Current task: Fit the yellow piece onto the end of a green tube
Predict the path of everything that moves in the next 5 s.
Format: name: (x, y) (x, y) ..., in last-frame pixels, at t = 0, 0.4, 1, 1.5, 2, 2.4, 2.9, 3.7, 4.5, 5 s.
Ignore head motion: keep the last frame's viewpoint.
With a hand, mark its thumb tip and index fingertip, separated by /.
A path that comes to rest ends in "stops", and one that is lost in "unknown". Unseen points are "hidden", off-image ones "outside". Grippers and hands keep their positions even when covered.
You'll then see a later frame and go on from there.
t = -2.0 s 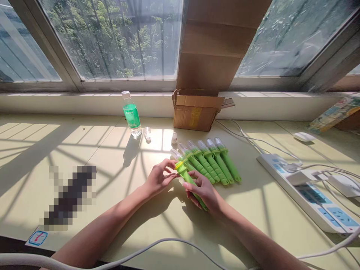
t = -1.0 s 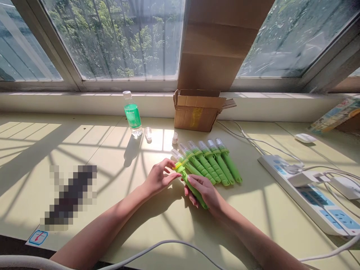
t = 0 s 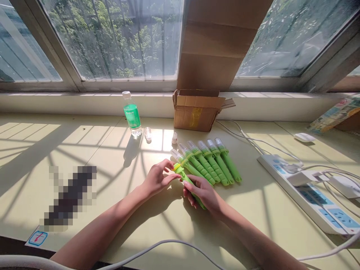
right hand: (181, 180)/(182, 189) (180, 181)/(184, 188) (182, 180)/(183, 178) stops

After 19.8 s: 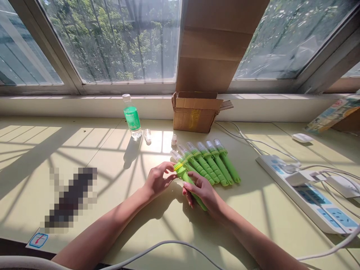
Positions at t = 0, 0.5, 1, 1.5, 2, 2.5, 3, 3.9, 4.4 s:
right hand: (181, 182)/(183, 180) (182, 179)/(184, 181) (183, 178)/(184, 181) (183, 177)/(185, 181) (184, 177)/(185, 181) (185, 177)/(183, 180) (186, 175)/(184, 185) (187, 174)/(186, 182) (185, 177)/(183, 182)

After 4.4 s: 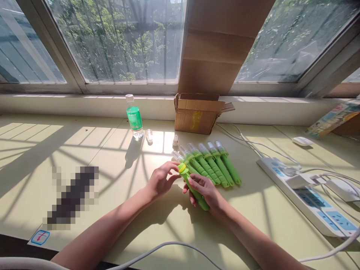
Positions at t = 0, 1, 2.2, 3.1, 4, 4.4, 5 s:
right hand: (187, 177)/(185, 183) (187, 177)/(187, 184) (186, 178)/(185, 188) (186, 177)/(185, 190) (186, 178)/(188, 186) (186, 177)/(187, 188) (186, 178)/(189, 186)

